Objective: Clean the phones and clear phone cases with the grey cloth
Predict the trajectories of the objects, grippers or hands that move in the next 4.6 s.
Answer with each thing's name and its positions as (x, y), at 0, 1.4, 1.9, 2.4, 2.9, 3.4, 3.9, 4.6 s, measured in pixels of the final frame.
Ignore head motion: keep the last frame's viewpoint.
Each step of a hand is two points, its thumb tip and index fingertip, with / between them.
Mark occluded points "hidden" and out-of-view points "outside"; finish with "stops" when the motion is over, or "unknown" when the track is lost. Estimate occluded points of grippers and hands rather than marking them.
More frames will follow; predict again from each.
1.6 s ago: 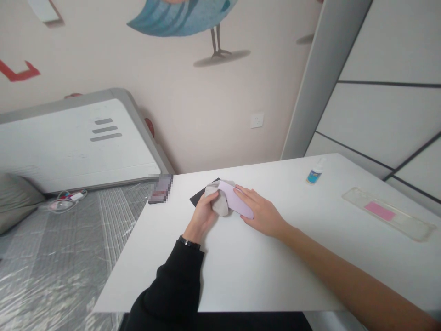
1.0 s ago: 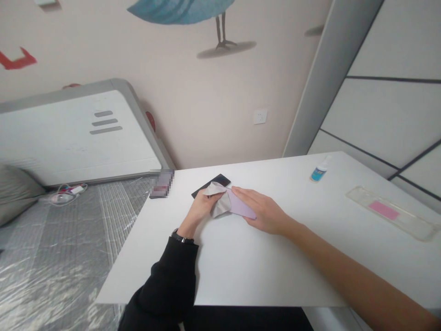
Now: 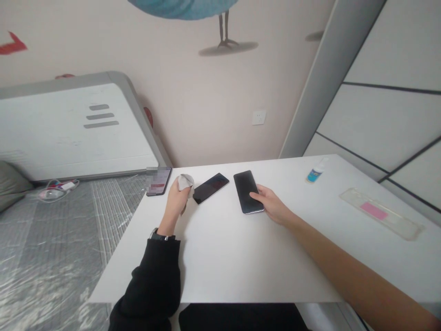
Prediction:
grey cloth: (185, 182) (208, 195) (210, 195) (209, 193) (209, 195) (209, 193) (208, 193) (213, 188)
lilac phone: (248, 192) (244, 202) stops
black phone: (211, 188) (222, 205) stops
clear phone case: (381, 214) (381, 214) (381, 214) (381, 214) (381, 214) (381, 214) (381, 214) (332, 211)
pink paper slip: (373, 211) (373, 211) (373, 211) (373, 211) (372, 207) (388, 196) (374, 190) (354, 182)
left hand: (194, 184)/(192, 181) (212, 196)/(209, 183) (216, 192)/(214, 186) (215, 191)/(214, 185) (215, 191)/(214, 187) (215, 192)/(213, 187) (213, 192)/(213, 187) (198, 184)/(217, 171)
right hand: (248, 192)/(244, 189) (245, 202)/(245, 188) (241, 201)/(245, 190) (355, 196)/(346, 197) (369, 207)/(366, 200) (379, 197)/(380, 191) unknown

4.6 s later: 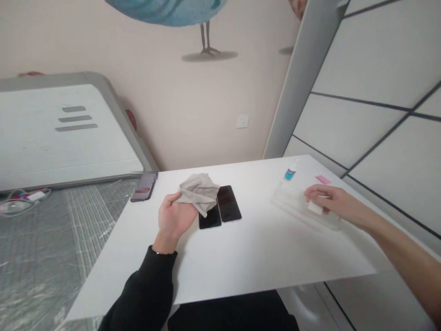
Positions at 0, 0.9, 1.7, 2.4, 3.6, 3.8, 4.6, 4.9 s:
grey cloth: (199, 192) (220, 201) (226, 211) (228, 199) (215, 202) (217, 204) (226, 203) (215, 218)
clear phone case: (305, 206) (221, 202) (225, 209) (226, 196) (213, 198) (216, 197) (226, 210) (220, 203)
left hand: (183, 189)/(202, 176) (219, 196)/(217, 197) (227, 203)/(227, 204) (215, 189)/(229, 193) (204, 189)/(210, 181) (208, 190)/(215, 183) (219, 196)/(231, 194) (213, 191)/(221, 186)
right hand: (306, 199)/(306, 201) (232, 201)/(227, 199) (228, 204)/(229, 208) (236, 196)/(235, 190) (208, 246)/(206, 203) (211, 240)/(209, 201) (217, 225)/(218, 195) (215, 258)/(208, 223)

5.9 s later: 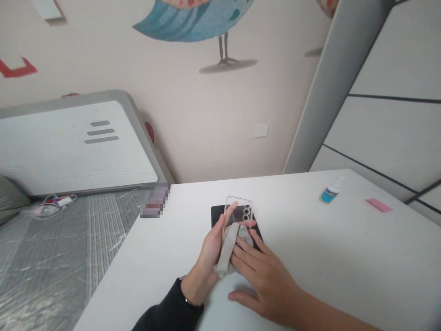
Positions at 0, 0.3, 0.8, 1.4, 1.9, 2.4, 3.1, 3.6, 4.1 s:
grey cloth: (232, 246) (245, 228) (239, 232) (256, 239) (261, 229) (247, 208) (243, 216) (244, 210) (231, 232)
clear phone case: (237, 229) (243, 233) (241, 235) (254, 230) (249, 230) (245, 240) (240, 234) (240, 236) (243, 225)
left hand: (228, 214)/(238, 206) (235, 220)/(240, 209) (233, 218)/(240, 210) (256, 235)/(247, 208) (252, 235)/(246, 209) (239, 223)/(250, 213) (229, 215)/(242, 219) (230, 216)/(240, 216) (232, 216)/(245, 209)
right hand: (227, 290)/(225, 252) (227, 275)/(236, 222) (221, 292)/(227, 229) (253, 248)/(242, 223) (259, 214)/(254, 218) (259, 231)/(244, 212) (252, 240)/(240, 216) (254, 230)/(246, 206) (237, 267)/(226, 229)

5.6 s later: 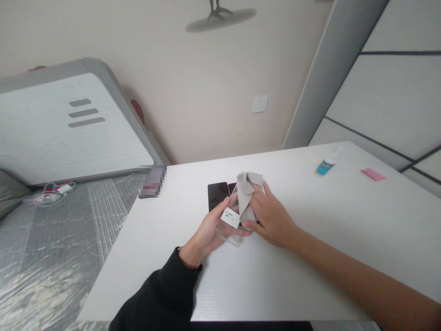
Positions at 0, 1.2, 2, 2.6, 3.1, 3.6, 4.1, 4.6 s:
grey cloth: (249, 195) (228, 221) (245, 195) (256, 188) (236, 201) (238, 210) (244, 213) (246, 217)
clear phone case: (236, 213) (231, 204) (233, 212) (229, 206) (237, 217) (239, 218) (240, 217) (241, 226)
left hand: (231, 197)/(246, 194) (221, 191)/(234, 182) (234, 197)/(244, 187) (227, 196)/(221, 183) (227, 194)/(238, 191) (231, 195)/(241, 197) (244, 210)/(242, 196) (246, 206)/(248, 208)
right hand: (238, 229)/(234, 194) (228, 283)/(226, 252) (248, 222)/(236, 188) (271, 192)/(248, 178) (231, 253)/(225, 224) (237, 242)/(235, 237) (246, 208)/(253, 181) (246, 202)/(252, 205)

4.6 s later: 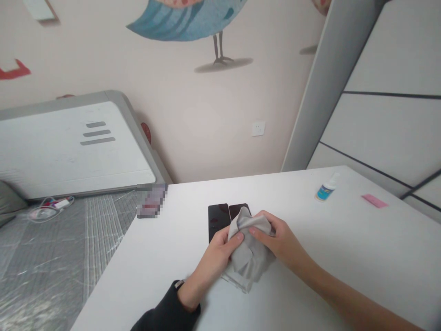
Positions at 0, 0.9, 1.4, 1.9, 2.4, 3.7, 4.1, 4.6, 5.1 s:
grey cloth: (249, 245) (246, 249) (248, 248) (242, 255) (247, 263) (241, 244) (240, 252) (246, 253) (240, 245)
clear phone case: (243, 255) (242, 263) (242, 266) (237, 265) (241, 265) (248, 222) (243, 274) (251, 260) (248, 222)
left hand: (248, 233)/(250, 234) (244, 230)/(246, 235) (242, 230)/(243, 235) (240, 226)/(242, 243) (257, 245)/(243, 248) (247, 234)/(243, 240) (242, 230)/(230, 242) (247, 236)/(243, 225) (245, 231)/(230, 245)
right hand: (248, 227)/(254, 231) (250, 226)/(245, 234) (270, 213)/(240, 228) (252, 243)/(241, 232) (248, 235)/(248, 249) (258, 212)/(254, 218) (242, 245)/(249, 252) (249, 226)/(248, 232) (256, 218)/(255, 222)

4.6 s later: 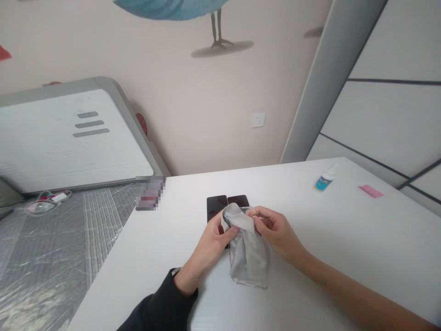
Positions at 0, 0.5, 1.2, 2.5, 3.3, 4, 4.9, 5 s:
grey cloth: (244, 242) (238, 234) (240, 238) (239, 235) (240, 254) (239, 247) (232, 235) (233, 236)
clear phone case: (249, 248) (246, 212) (245, 218) (250, 211) (245, 245) (240, 246) (232, 257) (233, 259)
left hand: (245, 225)/(241, 215) (243, 221)/(228, 234) (246, 224)/(241, 218) (225, 217)/(236, 213) (236, 223)/(236, 215) (228, 213)/(211, 189) (236, 218)/(232, 229) (238, 218)/(233, 229)
right hand: (247, 216)/(246, 222) (254, 208)/(253, 212) (253, 206)/(254, 216) (251, 206)/(252, 200) (240, 224)/(238, 228) (242, 218)/(241, 217) (239, 235)/(250, 239) (240, 236)/(252, 239)

